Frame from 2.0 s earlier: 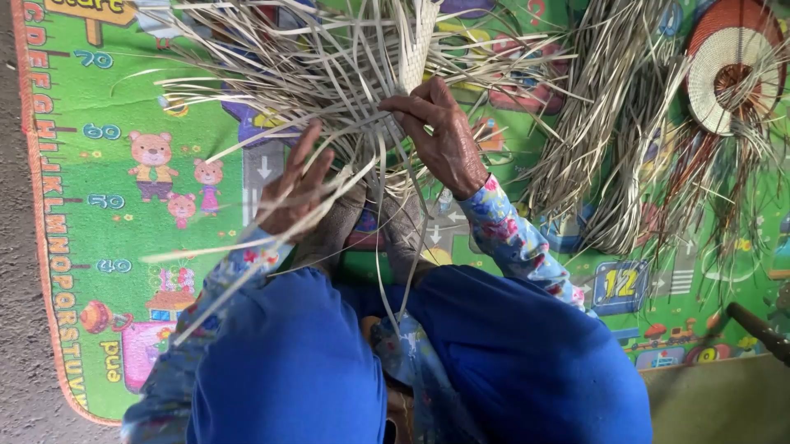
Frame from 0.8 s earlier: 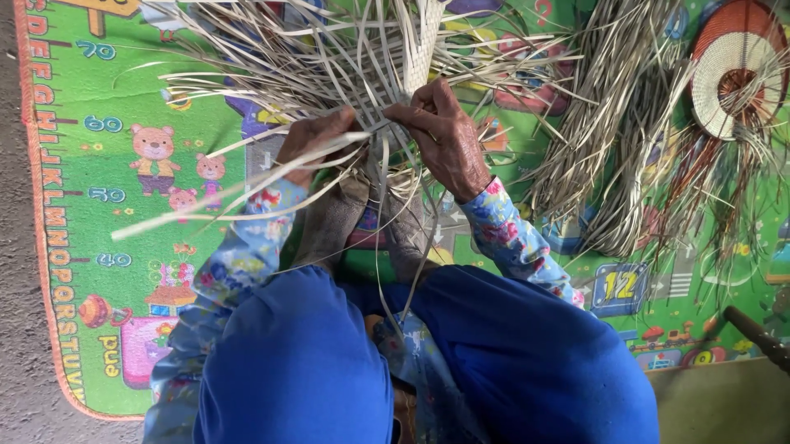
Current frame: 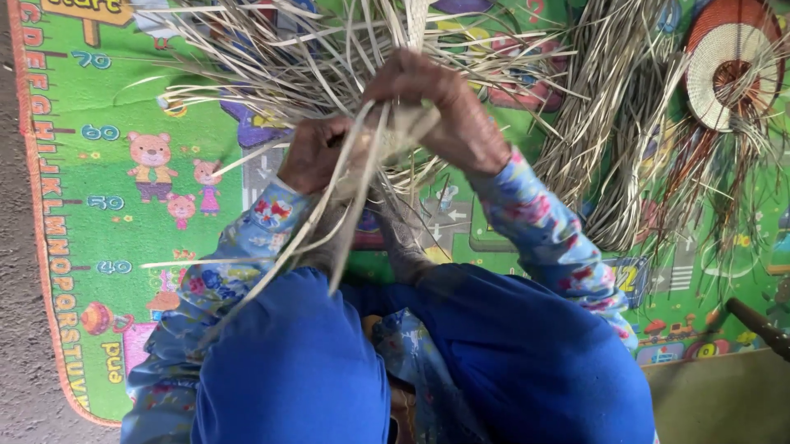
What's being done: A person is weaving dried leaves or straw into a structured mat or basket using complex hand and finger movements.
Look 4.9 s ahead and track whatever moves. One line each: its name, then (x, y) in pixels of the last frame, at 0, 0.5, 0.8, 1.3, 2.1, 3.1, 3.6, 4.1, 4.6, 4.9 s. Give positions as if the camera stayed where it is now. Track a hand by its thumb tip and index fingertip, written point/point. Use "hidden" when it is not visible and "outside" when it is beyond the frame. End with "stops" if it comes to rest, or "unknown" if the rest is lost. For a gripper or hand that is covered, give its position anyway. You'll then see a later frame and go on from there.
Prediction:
left hand: (371, 139)/(369, 145) (368, 136)/(371, 137) (364, 139)/(368, 132) (374, 132)/(361, 146) (378, 128)/(373, 127) (368, 107)/(357, 126) (385, 136)/(376, 144) (381, 119)/(381, 137) (384, 113)/(379, 114) (373, 111)/(369, 116)
right hand: (383, 98)/(382, 107) (369, 107)/(355, 106) (368, 115)/(373, 111) (362, 111)/(364, 107) (369, 109)/(365, 94) (382, 141)/(375, 123) (380, 109)/(377, 90) (391, 125)/(385, 120) (387, 117)/(383, 104) (400, 135)/(390, 133)

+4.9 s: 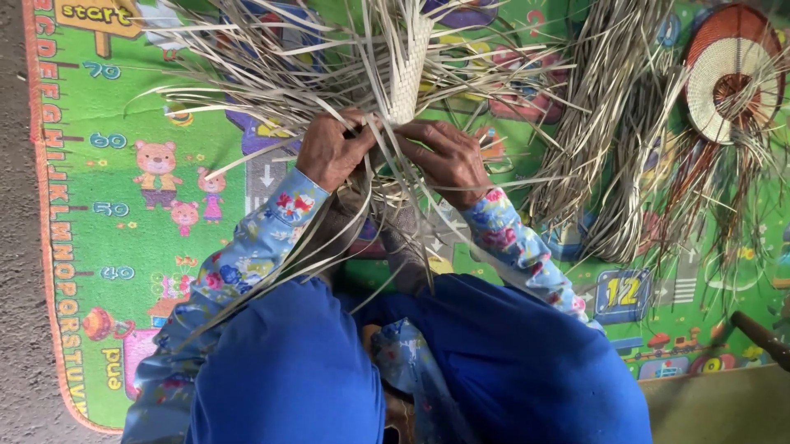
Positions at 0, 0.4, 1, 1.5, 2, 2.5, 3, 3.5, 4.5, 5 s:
partly woven pale straw basket with loose strands: (395, 84) (401, 86) (403, 72) (405, 67) (406, 79) (406, 93) (412, 94) (408, 90) (387, 74) (378, 67)
left hand: (376, 122)/(372, 127) (385, 136)/(389, 135) (402, 111)/(391, 132) (400, 90)/(387, 104) (343, 8)/(329, 26) (361, 139)/(360, 144) (362, 103)/(350, 149) unknown
right hand: (402, 146)/(392, 143) (376, 49)/(364, 40) (392, 110)/(385, 103) (377, 193)/(377, 119) (426, 165)/(414, 172) (477, 145)/(433, 175) (495, 135)/(456, 163) (480, 137)/(443, 167) (451, 152)/(470, 104) (365, 166)/(397, 105)

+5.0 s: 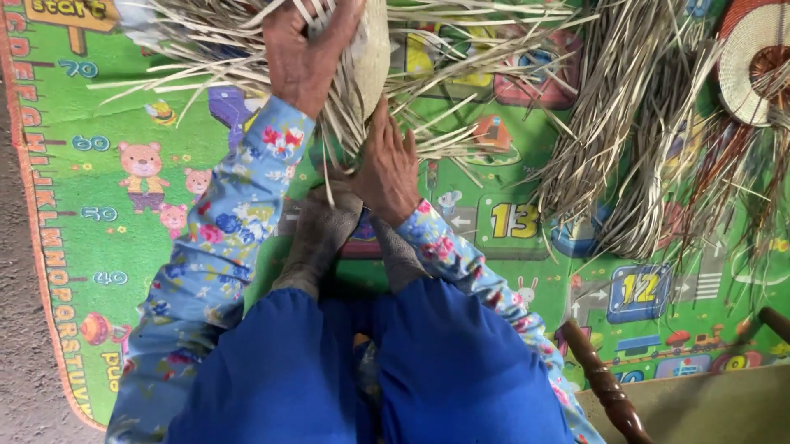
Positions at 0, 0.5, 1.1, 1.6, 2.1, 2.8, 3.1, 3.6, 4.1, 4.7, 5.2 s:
partly woven pale straw basket with loose strands: (358, 59) (345, 54) (358, 58) (366, 49) (366, 61) (352, 67) (355, 73) (366, 66) (368, 52) (377, 47) (372, 48)
left hand: (364, 13)/(366, 1) (337, 76)/(325, 96) (354, 114)/(353, 101) (351, 92)/(301, 64) (354, 66)/(330, 39) (323, 121)/(315, 143) (325, 124)/(326, 135) (339, 124)/(341, 131) (338, 113)/(342, 109) (331, 119)/(350, 119) (339, 114)/(348, 112)
right hand: (354, 167)/(385, 100) (398, 177)/(393, 132) (358, 114)/(335, 84) (352, 91)/(357, 97) (258, 185)/(260, 176) (346, 96)/(344, 90) (378, 100)/(385, 72) (341, 142)/(326, 121) (371, 120)/(373, 88) (345, 91)/(344, 88) (337, 95)/(342, 90)

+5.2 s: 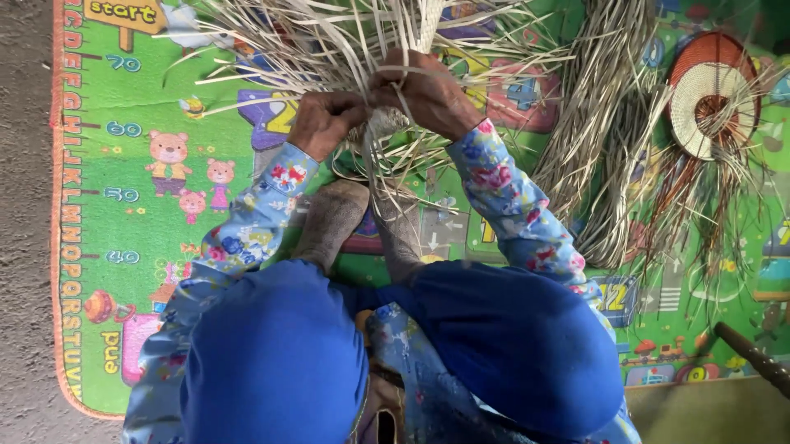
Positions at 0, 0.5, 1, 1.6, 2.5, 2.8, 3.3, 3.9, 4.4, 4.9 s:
partly woven pale straw basket with loose strands: (401, 59) (401, 59) (401, 58) (410, 64) (406, 64) (400, 70) (404, 70) (399, 80) (401, 77) (400, 66)
left hand: (366, 112)/(373, 111) (361, 111)/(368, 110) (372, 116)/(372, 119) (377, 119)/(381, 114) (370, 118)/(378, 112) (369, 117)/(376, 118) (383, 122)/(375, 127) (370, 113)/(371, 115) (388, 116)/(379, 132) (384, 123)/(393, 111)
right hand: (371, 93)/(375, 90) (370, 100)/(373, 92) (374, 94)/(374, 95) (380, 105)/(372, 98) (381, 107)/(382, 93) (394, 129)/(386, 121) (386, 109)/(381, 93) (403, 147)/(391, 143) (384, 96)/(382, 99) (390, 104)/(385, 97)

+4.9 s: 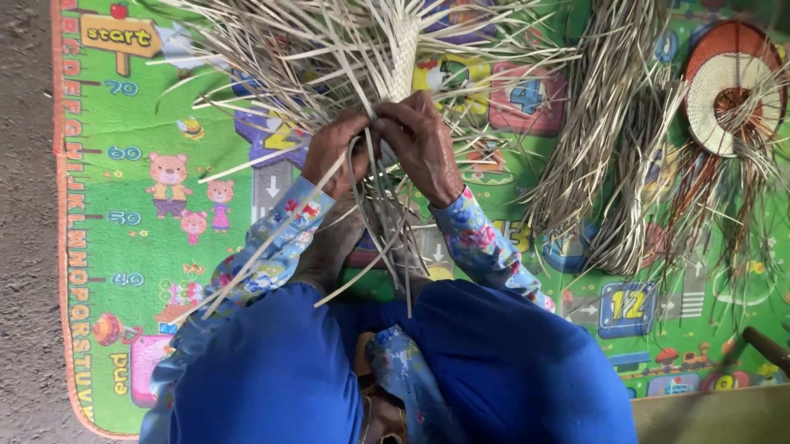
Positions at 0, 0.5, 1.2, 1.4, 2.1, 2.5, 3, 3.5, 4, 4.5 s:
partly woven pale straw basket with loose strands: (389, 81) (384, 80) (382, 92) (379, 94) (374, 100) (371, 84) (379, 79) (370, 95) (371, 96) (372, 102)
left hand: (376, 139)/(384, 127) (381, 106)/(372, 123) outside (317, 93)/(326, 133) (366, 130)/(351, 156) (369, 128)/(347, 119) (360, 106)/(347, 89) (323, 206)/(323, 174) (342, 145)/(329, 171) (348, 149)/(350, 155)
right hand: (380, 120)/(375, 114) (368, 189)/(376, 128) (428, 135)/(413, 150) (425, 133)/(408, 139) (412, 141)/(398, 118) (365, 136)/(352, 116) (328, 133)/(322, 130) (362, 127)/(363, 120) (365, 128)/(365, 122) (395, 170)/(399, 171)

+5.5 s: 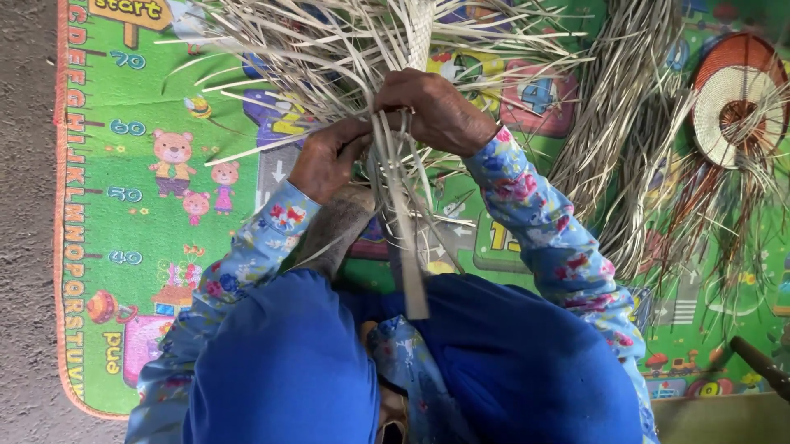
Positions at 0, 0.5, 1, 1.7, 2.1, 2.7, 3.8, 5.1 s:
partly woven pale straw basket with loose strands: (400, 74) (398, 73) (402, 70) (399, 75) (398, 76) (397, 75) (394, 75) (388, 87)
left hand: (365, 138)/(380, 130) (370, 138)/(381, 143) (375, 134)/(385, 136) (369, 129)/(372, 143) (376, 134)/(377, 134) (376, 129)/(375, 135) (371, 130)/(376, 121) (282, 16)/(273, 52)
right hand: (375, 117)/(373, 118) (380, 120)/(375, 118) (375, 129)/(371, 128) (380, 138)/(371, 133) (388, 131)/(380, 126) (381, 121)/(379, 101) (377, 113)/(372, 99) (373, 153)/(394, 156)

